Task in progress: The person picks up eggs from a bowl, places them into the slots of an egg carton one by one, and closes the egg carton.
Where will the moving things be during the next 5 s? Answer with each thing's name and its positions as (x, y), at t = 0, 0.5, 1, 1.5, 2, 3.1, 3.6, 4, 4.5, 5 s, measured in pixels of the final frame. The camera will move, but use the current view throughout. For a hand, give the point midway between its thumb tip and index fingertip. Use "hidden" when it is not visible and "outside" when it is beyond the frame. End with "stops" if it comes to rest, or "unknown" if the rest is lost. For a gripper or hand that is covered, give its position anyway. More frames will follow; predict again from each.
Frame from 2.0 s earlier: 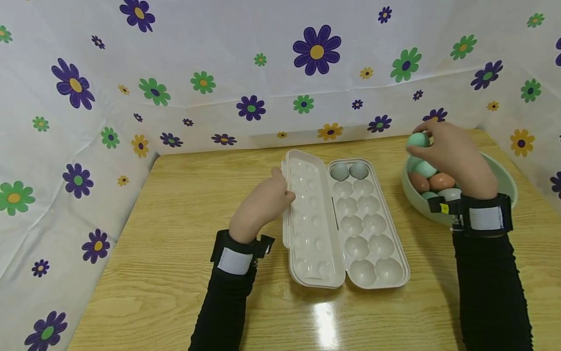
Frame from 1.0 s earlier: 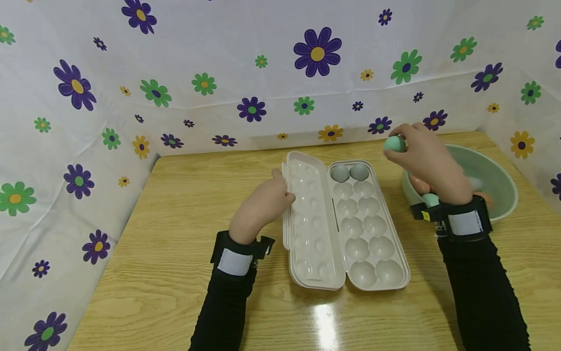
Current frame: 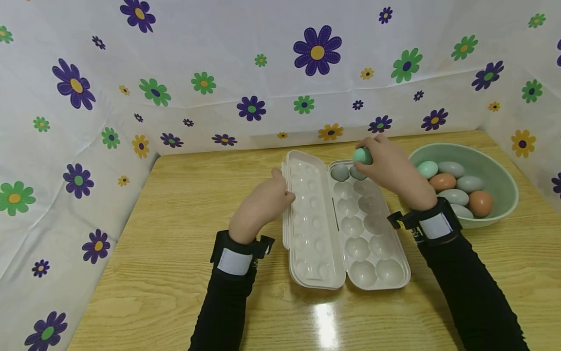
mint green egg: (364, 158) (347, 173) (344, 181) (343, 185) stops
right hand: (344, 158) (329, 172) (326, 181) (326, 184) (326, 184) (326, 183) (325, 183) (330, 179) (347, 165) (369, 155)

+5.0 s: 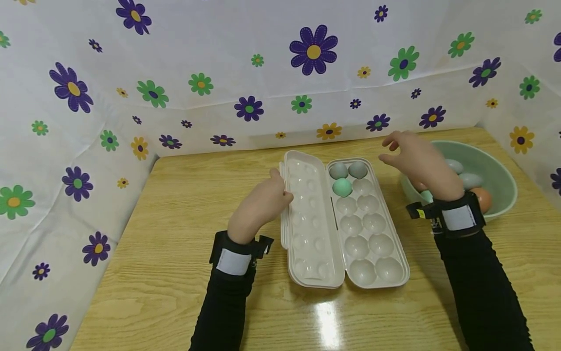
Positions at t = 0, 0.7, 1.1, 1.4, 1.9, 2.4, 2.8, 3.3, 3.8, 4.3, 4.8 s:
right hand: (367, 154) (397, 147) (411, 145) (423, 149) (429, 152) (437, 151) (440, 159) (430, 164) (430, 169) stops

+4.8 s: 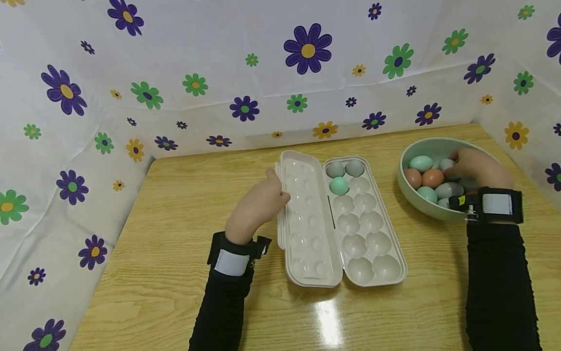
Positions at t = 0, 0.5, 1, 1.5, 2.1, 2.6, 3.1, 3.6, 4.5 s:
grey egg: (449, 166) (450, 162) (450, 156) (451, 153) (451, 152) (451, 149) (451, 147) (452, 144) (448, 142)
right hand: (427, 169) (426, 168) (429, 159) (429, 155) (430, 152) (430, 150) (429, 149) (430, 147) (424, 144)

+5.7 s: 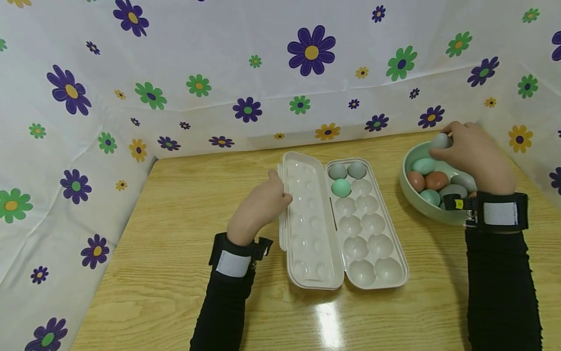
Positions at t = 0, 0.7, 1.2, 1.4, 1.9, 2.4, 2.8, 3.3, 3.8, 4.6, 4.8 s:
grey egg: (441, 143) (435, 143) (425, 143) (425, 143) (421, 144) (414, 146) (408, 148) (397, 151) (387, 155) (374, 163) (372, 165)
right hand: (417, 144) (412, 143) (404, 144) (403, 144) (399, 145) (392, 146) (387, 148) (377, 152) (368, 156) (356, 166) (353, 168)

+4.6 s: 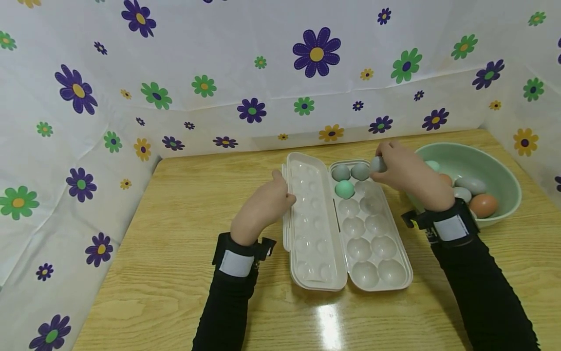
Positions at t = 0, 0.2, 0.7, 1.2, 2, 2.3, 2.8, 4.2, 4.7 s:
grey egg: (379, 165) (376, 166) (369, 173) (365, 178) (363, 186) stops
right hand: (360, 167) (357, 169) (351, 174) (347, 180) (347, 185) (347, 185) (347, 185) (349, 179) (351, 175)

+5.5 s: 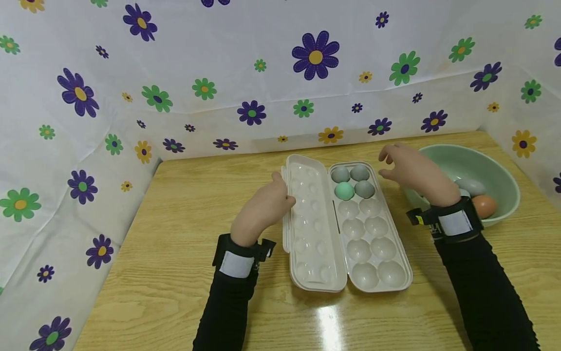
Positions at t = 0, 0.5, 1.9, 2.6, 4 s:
right hand: (365, 168) (373, 163) (408, 152) (425, 155) (439, 186)

